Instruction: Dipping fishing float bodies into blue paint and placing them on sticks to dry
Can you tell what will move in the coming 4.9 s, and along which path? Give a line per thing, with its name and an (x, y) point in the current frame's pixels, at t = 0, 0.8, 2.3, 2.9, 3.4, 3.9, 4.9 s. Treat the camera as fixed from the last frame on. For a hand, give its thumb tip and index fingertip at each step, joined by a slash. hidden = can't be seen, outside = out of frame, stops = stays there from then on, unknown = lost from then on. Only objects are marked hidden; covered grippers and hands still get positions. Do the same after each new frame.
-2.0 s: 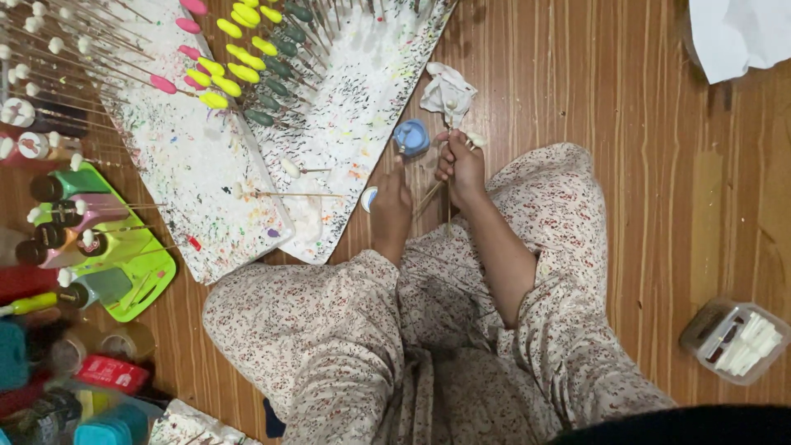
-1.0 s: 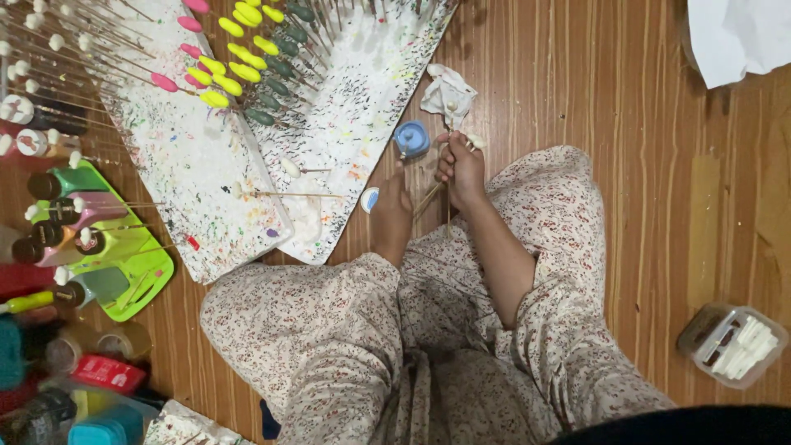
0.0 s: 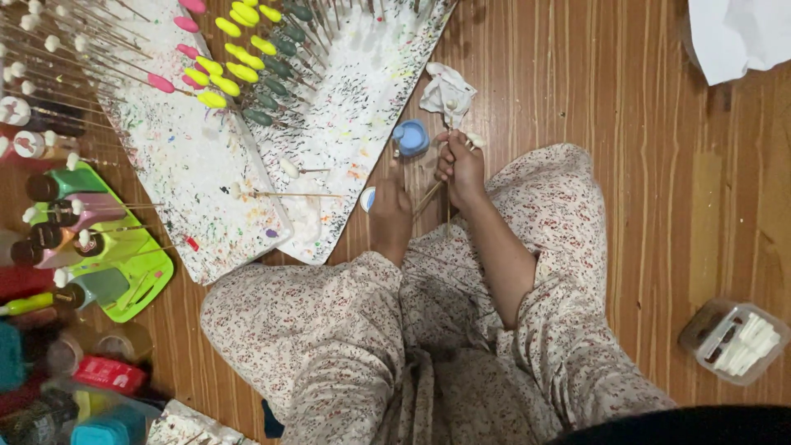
left hand: (398, 188)/(396, 163) (406, 188)/(406, 166) (406, 187)/(406, 167) (398, 187)/(398, 167) (399, 179)/(400, 175) (401, 181)/(402, 185) (398, 183)/(398, 178)

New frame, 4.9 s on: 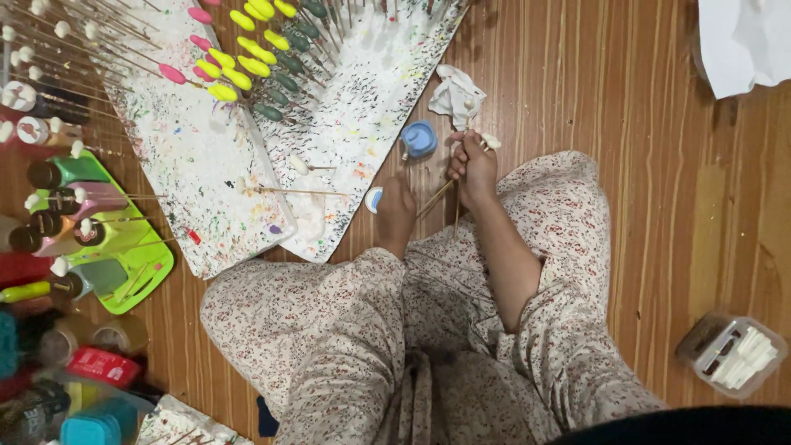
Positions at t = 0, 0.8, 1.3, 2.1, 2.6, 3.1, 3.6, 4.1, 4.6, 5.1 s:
blue float body on a stick: (409, 136) (416, 120) (411, 169) (420, 145) (451, 144) (459, 126) (453, 125) (462, 126) (468, 204) (463, 217)
single float body on a stick: (461, 106) (475, 100) (428, 121) (363, 134) (376, 156) (274, 252) (259, 309) (272, 326) (293, 234) (390, 126)
pair of white float bodies on sticks: (491, 141) (501, 142) (470, 153) (489, 160) (485, 174) (500, 162) (493, 163) (495, 167) (494, 227) (490, 232)
left hand: (404, 183)/(405, 178) (401, 175)/(404, 168) (413, 185)/(414, 179) (396, 169)/(398, 171) (403, 177)/(400, 181) (335, 209)/(332, 201) (323, 254)/(328, 240) (336, 265)/(335, 254) (342, 226)/(349, 215) (427, 204)/(420, 175)
right hand: (474, 131)/(455, 136) (478, 129)/(462, 131) (442, 153)/(430, 153) (449, 161)/(440, 153) (430, 167)/(433, 159) (464, 165)/(446, 158) (470, 163)/(462, 162) (468, 172)/(479, 173) (456, 194)/(454, 201) (463, 216)/(444, 207)

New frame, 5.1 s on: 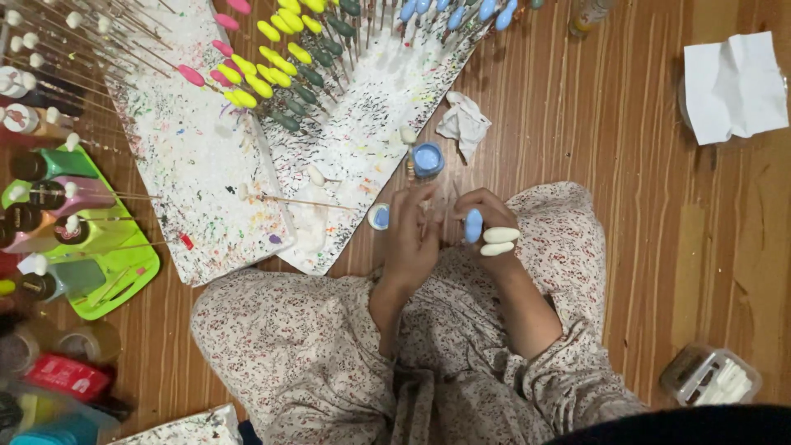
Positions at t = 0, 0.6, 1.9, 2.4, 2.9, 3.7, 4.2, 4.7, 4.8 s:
blue float body on a stick: (473, 226) (484, 218) (429, 190) (416, 163) (370, 108) (419, 132) (408, 127) (415, 122) (418, 123)
single float body on a stick: (408, 135) (455, 158) (527, 130) (535, 128) (558, 121) (596, 123) (630, 138) (663, 150) (669, 153)
pair of white float bodies on sticks: (499, 241) (508, 210) (544, 180) (551, 178) (567, 175) (591, 181) (609, 178) (632, 184) (636, 186)
left hand: (438, 212)/(433, 183) (456, 212)/(468, 218) (454, 215)/(458, 221) (446, 204)/(450, 210) (426, 151)/(427, 149) (456, 180)/(454, 179) (436, 168)/(435, 169) stops
right hand: (476, 224)/(454, 216) (469, 193)/(456, 187) (502, 166)/(503, 165) (508, 163)/(507, 160) (526, 153)/(530, 150) (558, 154)/(557, 149) (596, 155)/(588, 149) (624, 160)/(619, 146) (626, 161)/(621, 147)

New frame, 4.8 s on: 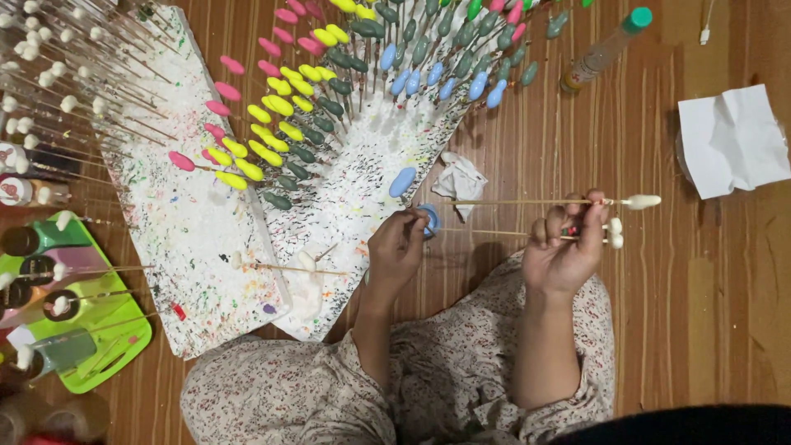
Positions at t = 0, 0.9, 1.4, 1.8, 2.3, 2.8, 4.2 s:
blue float body on a stick: (403, 182) (411, 183) (412, 183) (411, 183) (412, 183) (409, 184) (416, 99)
single float body on a stick: (643, 201) (628, 203) (628, 204) (628, 204) (626, 204) (628, 205) (583, 197)
pair of white float bodies on sticks: (615, 232) (599, 231) (600, 232) (600, 232) (598, 232) (600, 232) (555, 220)
left hand: (424, 218)/(422, 218) (427, 219)/(424, 218) (427, 220)/(424, 219) (425, 219)/(423, 219) (425, 221)/(422, 219) (425, 220)/(421, 219) (413, 109)/(410, 99)
right hand: (604, 209)/(597, 197) (586, 208)/(580, 197) (589, 209)/(583, 197) (587, 209)/(582, 197) (585, 209)/(578, 196) (588, 209)/(582, 198) (547, 192)/(537, 185)

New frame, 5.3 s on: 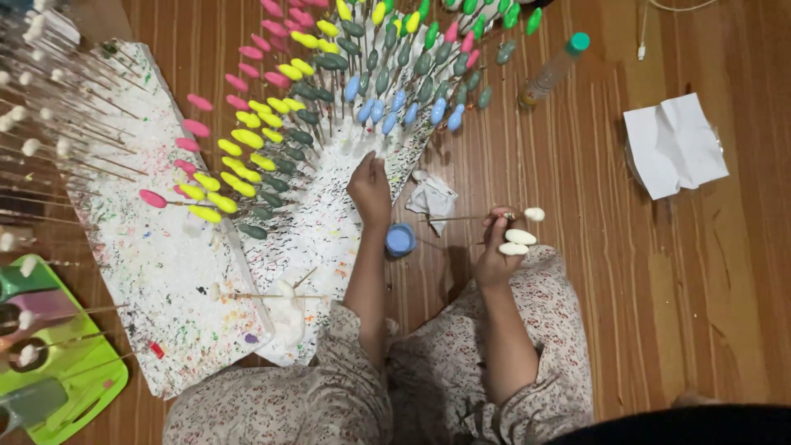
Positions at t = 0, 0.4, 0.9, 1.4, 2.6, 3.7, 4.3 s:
single float body on a stick: (534, 214) (497, 231) (431, 240) (429, 235) (426, 242) (422, 248) (414, 242)
pair of white float bodies on sticks: (517, 242) (495, 264) (503, 280) (516, 265) (508, 259) stops
left hand: (378, 161)/(371, 151) (453, 257)/(455, 242) (419, 289)/(412, 268) (407, 256)/(398, 257) (409, 235)/(413, 239) (413, 278)/(414, 263) (410, 271)/(412, 266)
right hand: (507, 216)/(495, 212) (473, 247)/(461, 246) (485, 270)/(465, 261) (500, 252)/(481, 247) (492, 245)/(473, 240) (487, 245)/(467, 241) (486, 245)/(466, 242)

